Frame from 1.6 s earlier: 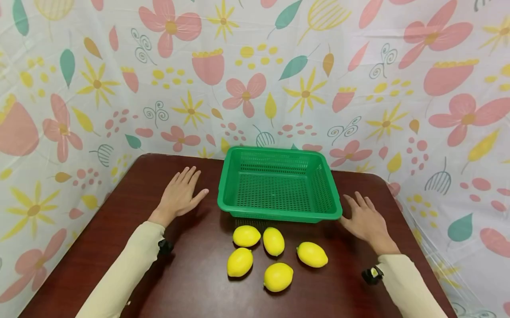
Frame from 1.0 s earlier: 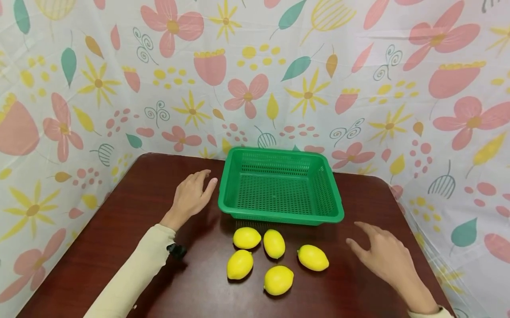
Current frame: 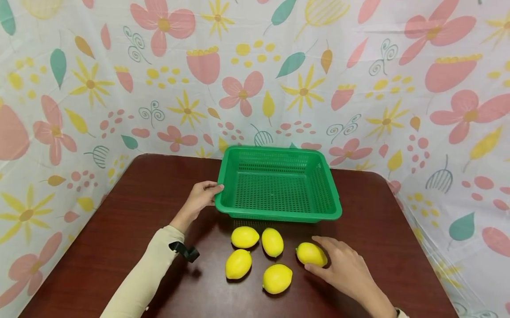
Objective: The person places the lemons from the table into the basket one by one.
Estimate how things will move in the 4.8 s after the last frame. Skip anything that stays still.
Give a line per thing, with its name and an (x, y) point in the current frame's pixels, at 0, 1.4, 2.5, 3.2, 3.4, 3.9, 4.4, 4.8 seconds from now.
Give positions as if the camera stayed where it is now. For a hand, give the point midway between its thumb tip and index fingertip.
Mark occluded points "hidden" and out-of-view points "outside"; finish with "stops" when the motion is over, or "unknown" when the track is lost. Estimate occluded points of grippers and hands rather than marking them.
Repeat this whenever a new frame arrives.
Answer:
yellow lemon: (311, 254) (320, 227) (297, 172) (289, 176) stops
right hand: (317, 252) (322, 226) (302, 173) (295, 175) (295, 175) (300, 164) (306, 192) (295, 237)

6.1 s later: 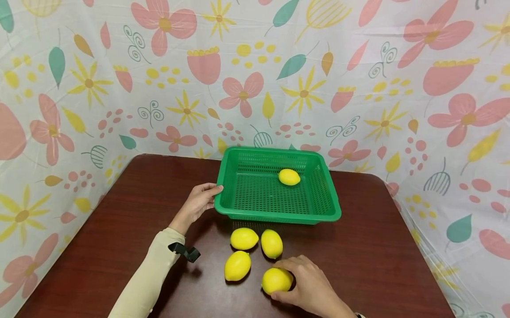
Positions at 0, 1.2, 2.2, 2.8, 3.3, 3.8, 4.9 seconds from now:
yellow lemon: (277, 281) (295, 234) (281, 171) (269, 171) (267, 175) stops
right hand: (279, 282) (300, 235) (287, 172) (275, 171) (272, 175) (272, 175) (294, 216)

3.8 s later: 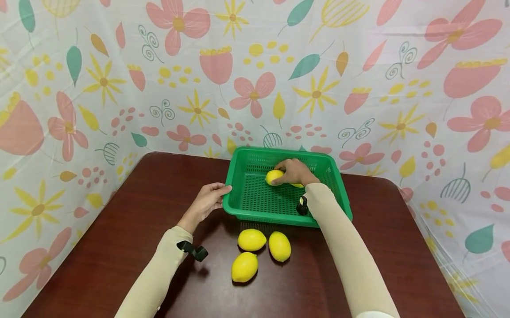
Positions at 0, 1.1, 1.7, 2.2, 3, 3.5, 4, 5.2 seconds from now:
yellow lemon: (280, 246) (280, 246) (280, 246) (279, 245) (282, 244) (285, 236) (283, 207) (259, 170)
right hand: (281, 177) (304, 219) (286, 246) (283, 245) (286, 244) (288, 238) (287, 208) (265, 170)

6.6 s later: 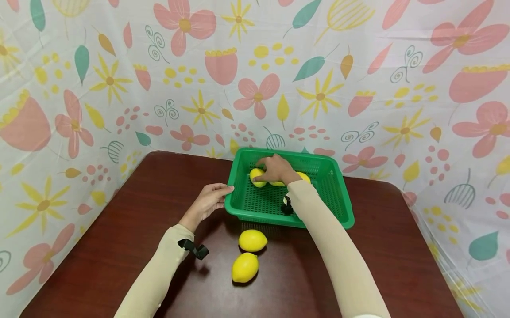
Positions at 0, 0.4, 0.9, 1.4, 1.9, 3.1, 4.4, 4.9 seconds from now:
yellow lemon: (245, 268) (245, 268) (245, 268) (245, 268) (244, 267) (244, 269) (290, 205) (299, 187)
right hand: (263, 173) (269, 167) (273, 200) (264, 244) (252, 265) (251, 272) (296, 209) (306, 188)

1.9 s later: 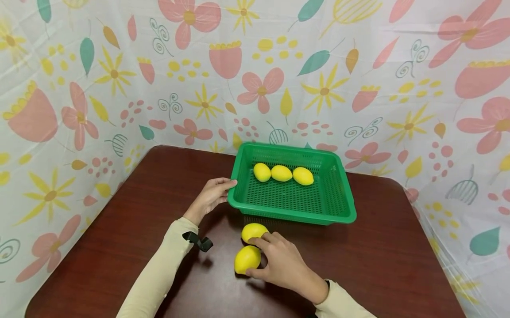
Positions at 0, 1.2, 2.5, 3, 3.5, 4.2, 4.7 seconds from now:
yellow lemon: (247, 260) (247, 262) (293, 200) (302, 182) (297, 180) (295, 188) (296, 190)
right hand: (255, 258) (254, 265) (299, 203) (309, 183) (304, 182) (301, 188) (304, 183)

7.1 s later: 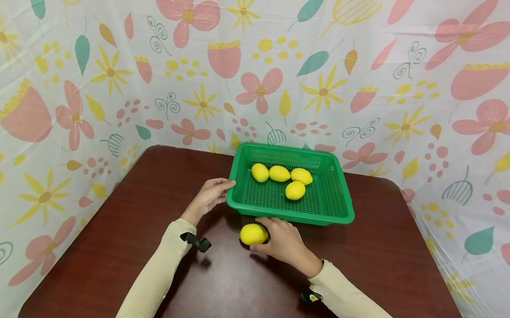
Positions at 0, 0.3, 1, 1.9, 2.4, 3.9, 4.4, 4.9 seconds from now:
yellow lemon: (253, 234) (254, 234) (256, 236) (282, 204) (281, 189) (271, 187) (270, 190) (276, 194)
right hand: (261, 234) (258, 234) (260, 236) (285, 207) (286, 191) (277, 187) (276, 189) (286, 172)

